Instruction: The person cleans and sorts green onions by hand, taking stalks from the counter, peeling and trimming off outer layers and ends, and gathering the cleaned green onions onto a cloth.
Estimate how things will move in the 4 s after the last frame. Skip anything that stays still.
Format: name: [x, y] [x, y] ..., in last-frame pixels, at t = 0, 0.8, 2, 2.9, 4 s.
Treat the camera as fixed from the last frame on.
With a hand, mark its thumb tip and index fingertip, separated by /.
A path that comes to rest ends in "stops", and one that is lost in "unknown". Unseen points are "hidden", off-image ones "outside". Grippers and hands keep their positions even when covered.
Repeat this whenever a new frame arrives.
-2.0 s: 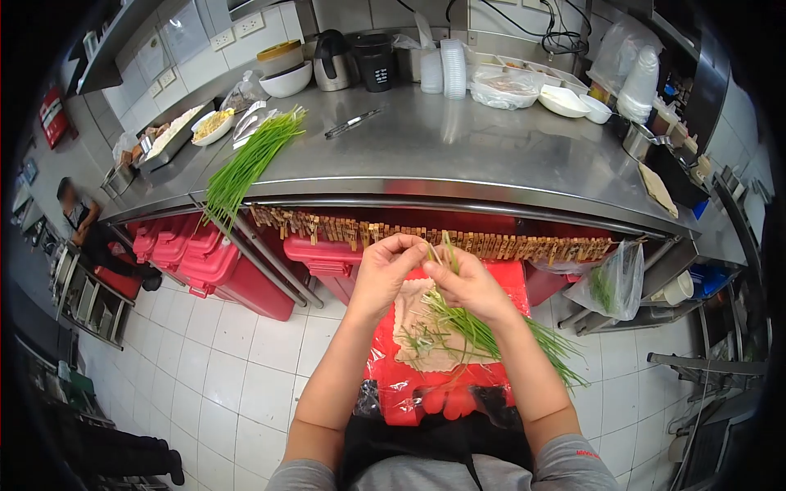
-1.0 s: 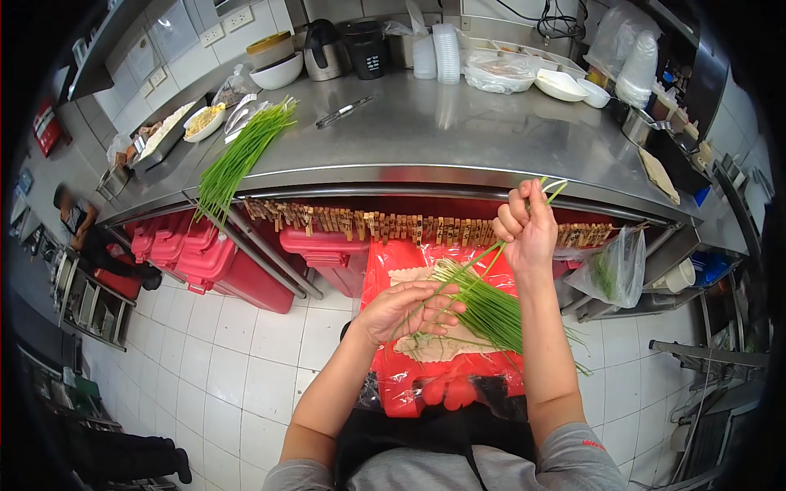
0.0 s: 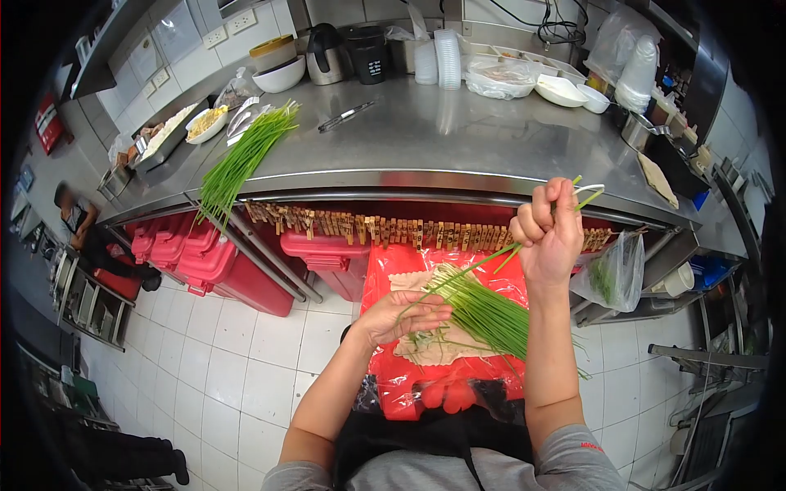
small bunch of green onion stalks: [511, 248] [521, 247] [463, 293] [483, 281] [457, 270]
left hand: [425, 299]/[441, 298] [403, 290]/[427, 300] [453, 326]/[446, 327] [448, 308]/[454, 309] [416, 259]/[449, 255]
right hand: [574, 184]/[553, 199] [579, 187]/[561, 201] [465, 299]/[459, 289] [471, 252]/[457, 260] [449, 243]/[440, 251]

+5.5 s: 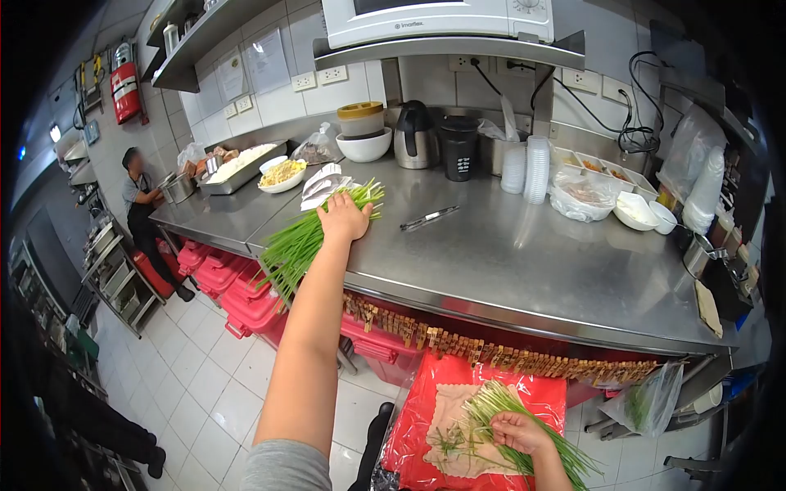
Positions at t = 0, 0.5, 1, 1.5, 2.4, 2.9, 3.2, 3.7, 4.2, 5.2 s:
single green onion stalk: hidden hidden hidden hidden [493, 430] [489, 432] [483, 431] [487, 431] [512, 432] [480, 458]
left hand: [370, 203]/[341, 190] [419, 280]/[408, 252] [478, 431]/[480, 422] [466, 412]/[464, 399] [474, 421]/[473, 404] [471, 420]/[473, 414] [453, 405]/[457, 405] [473, 422]/[480, 419] [415, 392]/[436, 402] [478, 449]/[482, 440]
right hand: [494, 424]/[491, 425] [473, 441]/[473, 442] [508, 418]/[510, 411] [508, 427]/[511, 422] [499, 437]/[502, 434] [493, 437]/[495, 433] [488, 435]/[489, 439] [493, 434]/[490, 439] [509, 437]/[499, 438] [497, 449]/[499, 445]

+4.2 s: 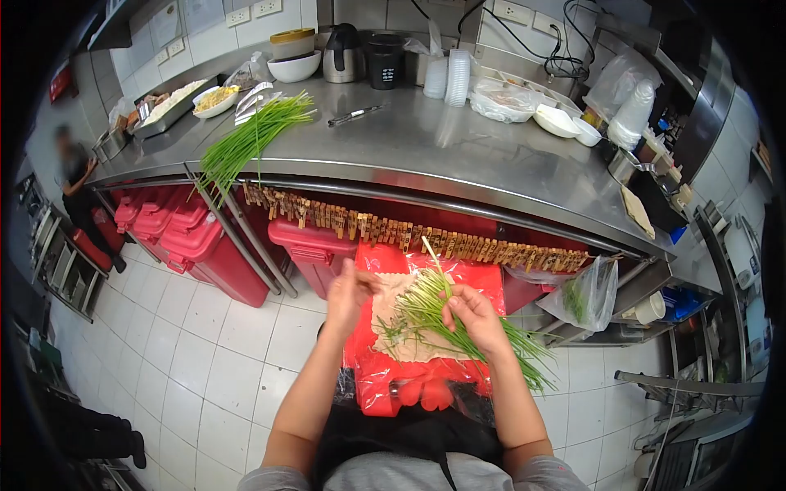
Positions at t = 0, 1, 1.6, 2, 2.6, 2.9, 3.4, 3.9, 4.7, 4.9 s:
single green onion stalk: [452, 295] [424, 308] [397, 325] [403, 330] [391, 332] [389, 331] [387, 330] [386, 332] [435, 311] [460, 290]
left hand: [352, 264]/[374, 275] [420, 299]/[423, 291] [394, 299]/[397, 295] [426, 303]/[429, 307] [415, 312]/[416, 316] [413, 309]/[414, 313] [410, 307]/[412, 310] [411, 299]/[412, 302] [426, 306]/[439, 308] [433, 315]/[444, 316]
right hand: [450, 299]/[441, 302] [439, 294]/[440, 290] [520, 253]/[516, 251] [450, 280]/[445, 281] [443, 293]/[439, 288] [437, 286]/[439, 284] [435, 285]/[436, 283] [422, 309]/[416, 292] [440, 278]/[426, 273] [494, 256]/[484, 255]

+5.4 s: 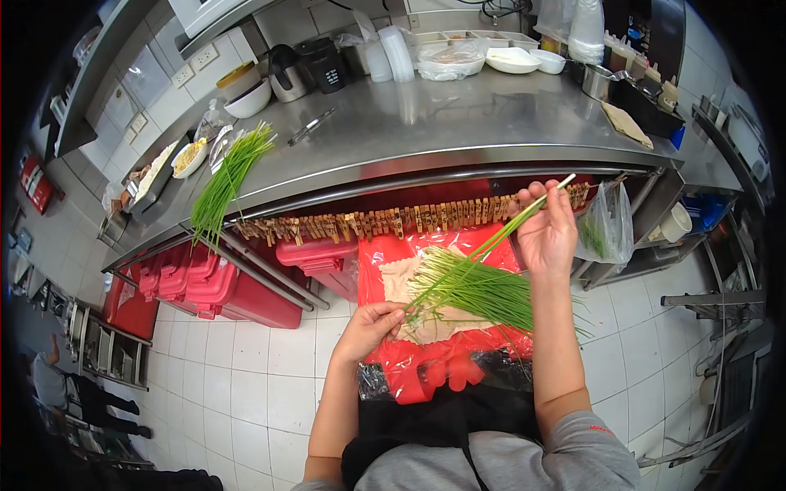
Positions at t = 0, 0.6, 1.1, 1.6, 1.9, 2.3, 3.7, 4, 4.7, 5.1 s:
single green onion stalk: [484, 248] [512, 243] [495, 253] [416, 254] [226, 162] [220, 177] hidden hidden hidden hidden
left hand: [401, 313]/[411, 309] [379, 289]/[387, 289] [427, 283]/[425, 256] [406, 269]/[414, 265] [232, 167]/[237, 167] [231, 153]/[211, 169] [310, 152]/[281, 140] [362, 222]/[332, 197] [431, 298]/[419, 275] [414, 291]/[400, 270]
right hand: [559, 191]/[552, 186] [597, 194]/[592, 190] [551, 200]/[545, 197] [433, 217]/[428, 210] [451, 108]/[457, 94] [443, 118]/[451, 115] [456, 169]/[454, 147] [446, 267]/[445, 248] [443, 276]/[444, 257] [446, 272]/[448, 251]

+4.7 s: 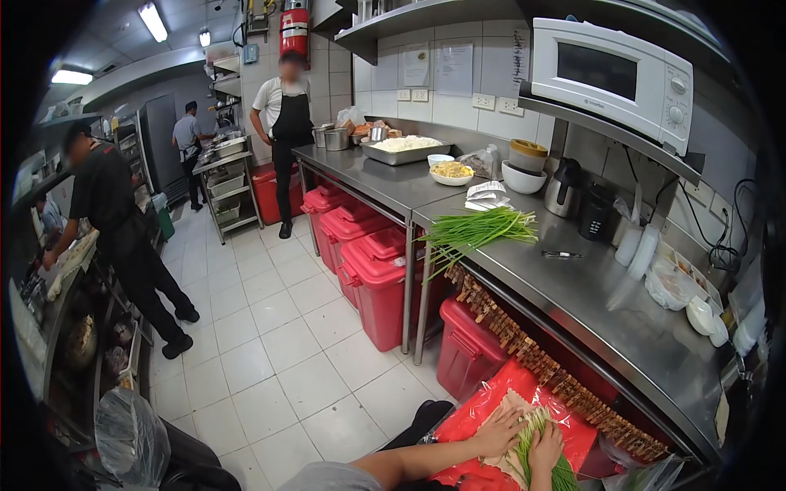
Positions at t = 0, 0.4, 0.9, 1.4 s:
left hand: [517, 440]/[527, 419] [516, 427]/[524, 406] [510, 409]/[512, 397] [510, 416]/[514, 402]
right hand: [537, 433]/[550, 422] [542, 432]/[557, 421] [526, 455]/[559, 446] [521, 457]/[548, 441]

